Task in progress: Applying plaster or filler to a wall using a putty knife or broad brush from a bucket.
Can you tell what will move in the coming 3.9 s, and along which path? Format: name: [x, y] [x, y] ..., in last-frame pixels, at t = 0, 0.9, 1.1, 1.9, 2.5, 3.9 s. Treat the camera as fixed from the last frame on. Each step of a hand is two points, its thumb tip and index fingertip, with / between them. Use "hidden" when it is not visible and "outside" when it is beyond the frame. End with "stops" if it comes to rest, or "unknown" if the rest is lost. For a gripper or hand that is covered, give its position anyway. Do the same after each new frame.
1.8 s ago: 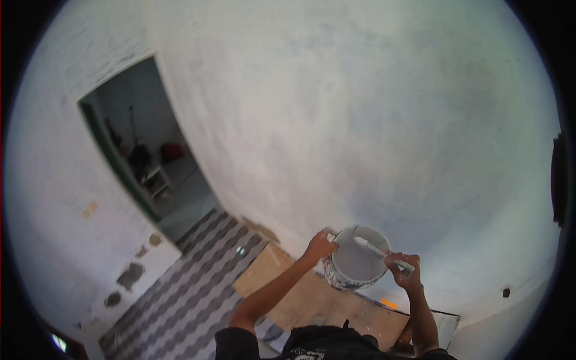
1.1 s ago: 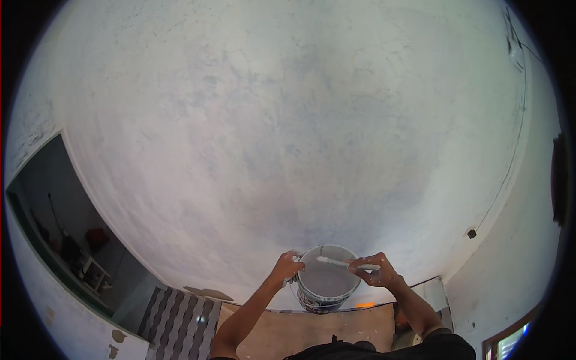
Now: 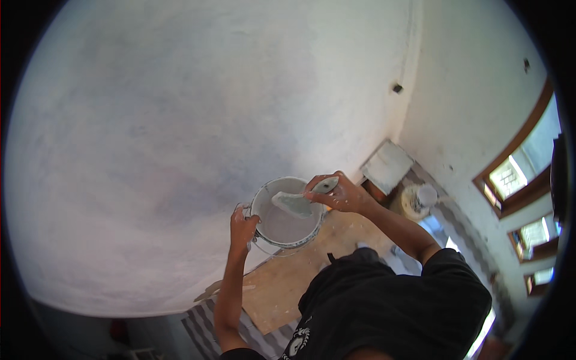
small paint bucket with purple label: [286, 213] [306, 212] [299, 219] [294, 239] [294, 229] [348, 193]
wide gray-green paintbrush: [304, 198] [324, 205] [310, 217] [305, 235] [314, 225] [376, 183]
left hand: [258, 218]/[255, 208] [281, 215]/[278, 206] [276, 223]/[272, 214] [272, 246]/[268, 237] [271, 235]/[266, 226] [333, 193]/[329, 186]
right hand: [309, 198]/[307, 195] [328, 212]/[327, 208] [314, 224]/[312, 221] [311, 241]/[307, 237] [323, 224]/[323, 224] [380, 186]/[380, 186]

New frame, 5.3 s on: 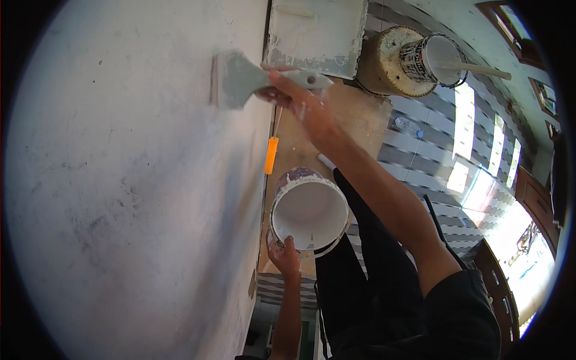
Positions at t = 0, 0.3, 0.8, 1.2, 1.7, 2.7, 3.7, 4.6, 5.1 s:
small paint bucket with purple label: [309, 210] [305, 217] [301, 225] [303, 226] [303, 223] [303, 232] [298, 244] stops
wide gray-green paintbrush: [261, 80] [279, 77] [278, 52] [244, 58] [281, 63] [273, 61] [216, 61] [275, 65] [255, 77]
left hand: [288, 235]/[279, 227] [287, 243]/[272, 233] [284, 251]/[270, 241] [285, 250]/[272, 242] [284, 253]/[267, 242] [285, 262]/[268, 250] [282, 274]/[264, 261] [284, 278]/[268, 267] [283, 276]/[267, 266]
right hand: [277, 70]/[268, 64] [286, 71]/[280, 69] [294, 44]/[287, 40] [242, 57]/[237, 50] [283, 58]/[280, 54] [274, 58]/[273, 55] [252, 59]/[257, 49] [289, 64]/[289, 59] [267, 72]/[269, 68]

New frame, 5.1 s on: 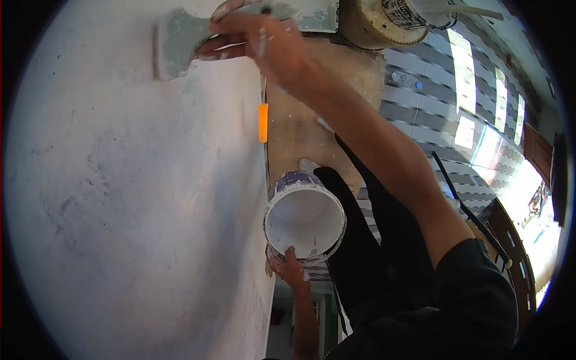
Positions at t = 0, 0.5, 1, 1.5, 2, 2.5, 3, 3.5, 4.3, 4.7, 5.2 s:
small paint bucket with purple label: [304, 217] [304, 212] [310, 166] [319, 158] [307, 148] [281, 118] [277, 122] [289, 148] [293, 185] [298, 187] [299, 198]
wide gray-green paintbrush: [209, 32] [197, 56] [343, 160] [303, 164] [330, 148] [329, 122] [326, 118] [264, 81] [233, 82] [222, 87] [197, 90]
left hand: [290, 250]/[271, 241] [288, 244]/[270, 232] [294, 199]/[275, 187] [304, 189]/[288, 174] [285, 183]/[272, 170] [259, 159]/[243, 144] [256, 161]/[241, 146] [271, 182]/[257, 169] [278, 215]/[269, 207] [280, 218]/[271, 209] [285, 220]/[276, 214]
right hand: [220, 23]/[223, 21] [193, 50]/[194, 53] [354, 161]/[350, 158] [306, 166]/[302, 161] [352, 153]/[350, 148] [353, 131]/[352, 125] [350, 121]/[349, 115] [283, 79]/[281, 72] [241, 82]/[241, 77] [234, 86]/[232, 79] [195, 94]/[194, 94]

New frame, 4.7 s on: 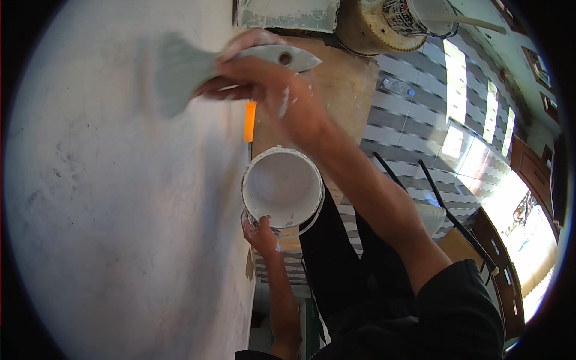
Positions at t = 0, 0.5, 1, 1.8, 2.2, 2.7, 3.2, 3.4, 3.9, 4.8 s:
small paint bucket with purple label: [283, 187] [284, 198] [285, 193] [282, 207] [283, 204] [279, 206] [279, 212] [280, 210] [281, 214] [284, 215]
wide gray-green paintbrush: [216, 68] [188, 72] [229, 74] [226, 99] [167, 208] [199, 109] [224, 108] [218, 55] [143, 25] [221, 88]
left hand: [263, 218]/[254, 209] [269, 221]/[259, 215] [269, 223]/[256, 212] [268, 233]/[253, 221] [266, 235]/[253, 226] [267, 232]/[252, 223] [265, 234]/[252, 226] [265, 239]/[252, 227] [265, 241]/[253, 231] [270, 244]/[256, 232]
right hand: [228, 68]/[227, 61] [185, 75]/[184, 75] [224, 77]/[224, 77] [224, 101]/[223, 102] [168, 219]/[165, 220] [194, 118]/[195, 118] [216, 119]/[214, 118] [207, 54]/[205, 57] [173, 9]/[161, 20] [232, 84]/[229, 82]

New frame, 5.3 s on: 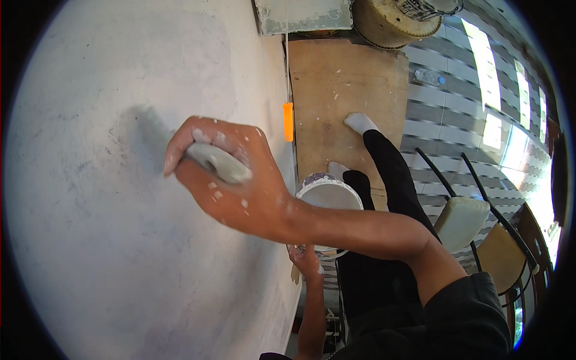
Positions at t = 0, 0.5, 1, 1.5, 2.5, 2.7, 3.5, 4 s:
small paint bucket with purple label: [328, 202] [323, 213] [333, 208] [328, 215] [342, 178] [343, 175] [314, 158] [302, 161]
wide gray-green paintbrush: [183, 147] [262, 114] [224, 142] [241, 112] [339, 178] [333, 180] [339, 156] [300, 142]
left hand: [309, 241]/[295, 231] [310, 241]/[297, 229] [316, 241]/[303, 232] [314, 243]/[302, 232] [327, 205]/[314, 191] [329, 202]/[317, 188] [299, 189]/[287, 178] [286, 184]/[279, 175]
right hand: [190, 158]/[184, 160] [273, 113]/[271, 110] [228, 155]/[221, 155] [257, 109]/[255, 105] [344, 188]/[340, 183] [334, 187]/[331, 182] [353, 156]/[344, 150] [311, 140]/[302, 137]

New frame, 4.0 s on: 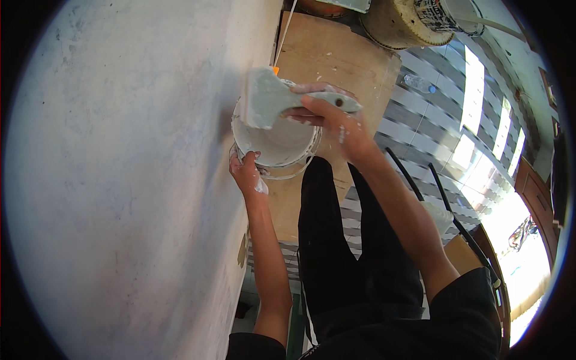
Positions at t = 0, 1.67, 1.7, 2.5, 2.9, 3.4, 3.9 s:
small paint bucket with purple label: [275, 130] [299, 173] [301, 174] [275, 188] [281, 184] [275, 190] [260, 208]
wide gray-green paintbrush: [292, 99] [203, 98] [195, 104] [209, 84] [242, 104] [234, 142] [188, 153]
left hand: [253, 153]/[246, 142] [262, 206]/[252, 197] [264, 205]/[255, 196] [264, 209]/[256, 200] [270, 210]/[259, 201] [267, 216]/[255, 207] [267, 216]/[254, 209]
right hand: [308, 98]/[295, 94] [198, 114]/[180, 100] [210, 109]/[192, 96] [221, 90]/[203, 85] [244, 114]/[240, 110] [244, 157]/[236, 156] [192, 167]/[184, 167]

